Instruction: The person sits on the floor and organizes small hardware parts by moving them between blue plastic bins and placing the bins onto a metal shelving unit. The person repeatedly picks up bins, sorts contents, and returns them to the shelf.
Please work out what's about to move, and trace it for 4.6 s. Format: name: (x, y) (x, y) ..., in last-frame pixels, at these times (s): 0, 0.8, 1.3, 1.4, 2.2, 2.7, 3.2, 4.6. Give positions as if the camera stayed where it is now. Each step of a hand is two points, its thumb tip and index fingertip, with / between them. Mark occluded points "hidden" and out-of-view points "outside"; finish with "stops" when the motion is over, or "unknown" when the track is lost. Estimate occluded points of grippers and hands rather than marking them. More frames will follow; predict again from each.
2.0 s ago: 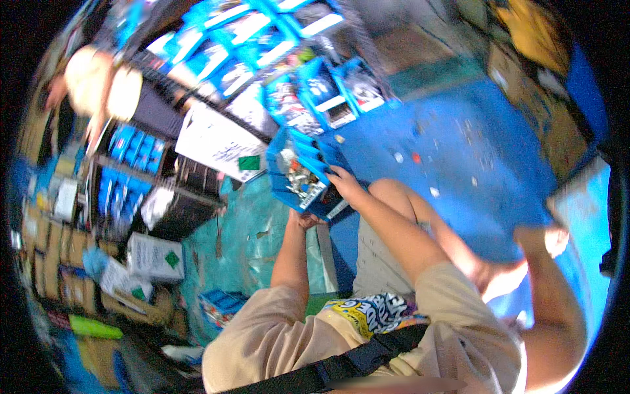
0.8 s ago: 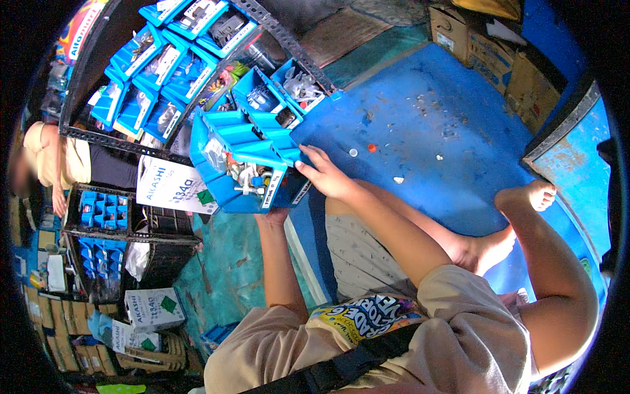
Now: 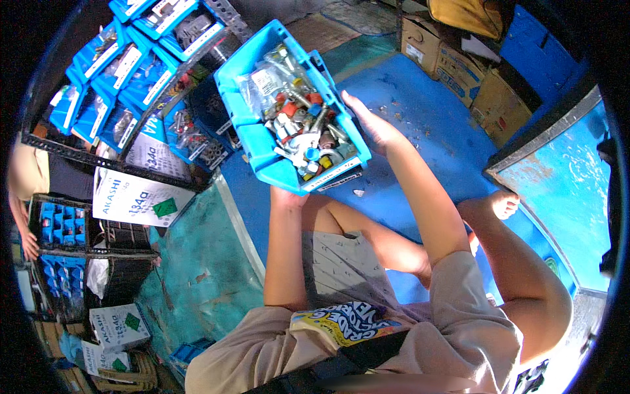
blue bin of mixed metal fittings and plastic packets: (290, 108) (403, 86) (357, 36) (354, 43) (383, 92) (316, 103) (289, 109) (285, 119)
blue bin of metal elbow fittings: (338, 177) (362, 131) (332, 80) (328, 89) (349, 146) (285, 159) (283, 168) (297, 165)
left hand: (279, 148)/(295, 140) (237, 278)/(224, 292) (242, 286)/(227, 296) unknown
right hand: (342, 95)/(324, 109) (410, 86)/(401, 88) (382, 67)/(383, 72) (383, 73)/(384, 78) (446, 130)/(441, 132) (349, 116)/(347, 118) (299, 112)/(303, 116) (313, 100)/(320, 104)

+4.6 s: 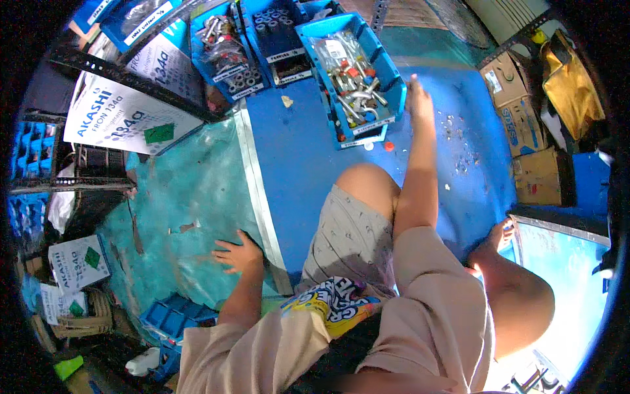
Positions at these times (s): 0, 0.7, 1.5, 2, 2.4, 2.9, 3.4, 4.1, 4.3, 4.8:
blue bin of red-capped metal fittings: (177, 315) (177, 315) (177, 315) (177, 315) (175, 314) (174, 312) (168, 313) (247, 222) (273, 192) (279, 182)
right hand: (399, 74)/(395, 78) (391, 77)/(395, 76) (464, 137)/(468, 128) unknown

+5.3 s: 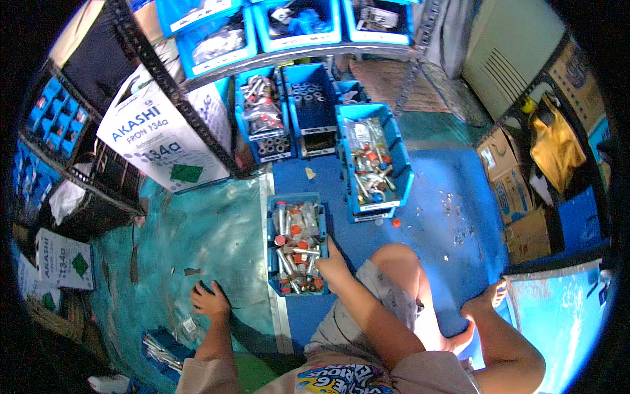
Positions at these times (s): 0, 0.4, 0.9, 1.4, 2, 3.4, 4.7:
blue bin of red-capped metal fittings: (297, 244) (293, 231) (264, 125) (268, 98) (272, 102) (262, 98) (279, 91)
left hand: (212, 284)/(198, 284) (217, 288)/(199, 287) (222, 291)/(202, 289) (226, 295)/(204, 291) (225, 297)/(203, 292) (220, 293)/(200, 289) (226, 293)/(205, 290)
right hand: (313, 259)/(323, 234) (320, 255)/(319, 221) (299, 132)/(292, 106) (299, 48)/(294, 56) (292, 44)/(290, 48) (286, 82)/(287, 73) (292, 44)/(291, 44)

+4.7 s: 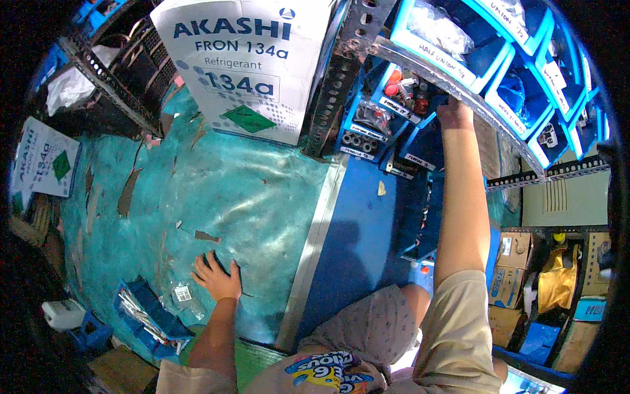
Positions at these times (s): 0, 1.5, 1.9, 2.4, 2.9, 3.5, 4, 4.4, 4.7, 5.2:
blue bin of red-capped metal fittings: (407, 94) (403, 93) (395, 94) (401, 94) (373, 100) (397, 111) (400, 107) (401, 99) (405, 94) (405, 94)
right hand: (457, 67)/(449, 60) (457, 72)/(447, 67) (450, 75)/(437, 72) (453, 69)/(443, 62) (415, 84)/(420, 79) (432, 98)/(435, 98) (433, 95)/(437, 96) (428, 97)/(444, 98) (377, 236)/(411, 197) (434, 265)/(453, 255)

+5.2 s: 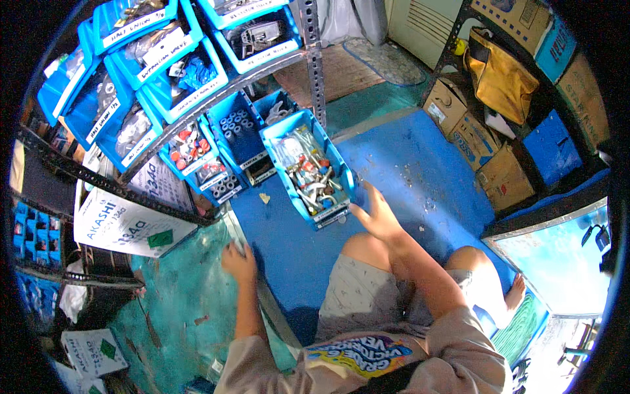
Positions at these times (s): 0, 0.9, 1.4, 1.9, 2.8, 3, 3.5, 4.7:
blue bin of mixed metal fittings and plastic packets: (307, 165) (307, 166) (282, 149) (244, 118) (244, 129) (244, 129) (244, 137) (244, 137)
blue bin of metal elbow fittings: (330, 217) (330, 217) (330, 217) (330, 217) (330, 217) (330, 217) (330, 217) (303, 149)
right hand: (351, 208)/(366, 181) (340, 180)/(340, 177) (325, 163)/(324, 161) (266, 106)/(265, 101) (265, 126)/(273, 123) (269, 131)/(276, 124) (348, 187)/(361, 183) (343, 164)/(343, 149)

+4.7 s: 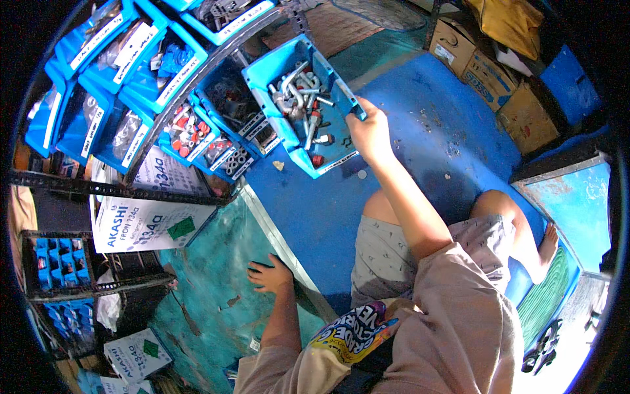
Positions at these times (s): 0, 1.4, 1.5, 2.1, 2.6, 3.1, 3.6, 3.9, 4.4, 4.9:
blue bin of metal elbow fittings: (303, 106) (269, 67) (270, 67) (266, 65) (244, 77) (242, 72) (240, 79) (238, 79) (236, 80) (232, 70)
left hand: (270, 255)/(248, 264) (274, 258)/(251, 266) (274, 258)/(251, 266) (267, 232)/(248, 244) (235, 86)/(237, 96) (232, 81)/(233, 93) (243, 100)/(252, 96) (244, 97)/(253, 92) (242, 104)/(253, 98) (227, 82)/(238, 81)
right hand: (350, 115)/(348, 100) (278, 36)/(285, 30) (280, 36)/(288, 30) (287, 46)/(295, 39) (296, 114)/(315, 85) (323, 195)/(330, 160) (327, 194)/(336, 155) (326, 191)/(330, 158) (325, 189)/(330, 158) (316, 188)/(330, 153)

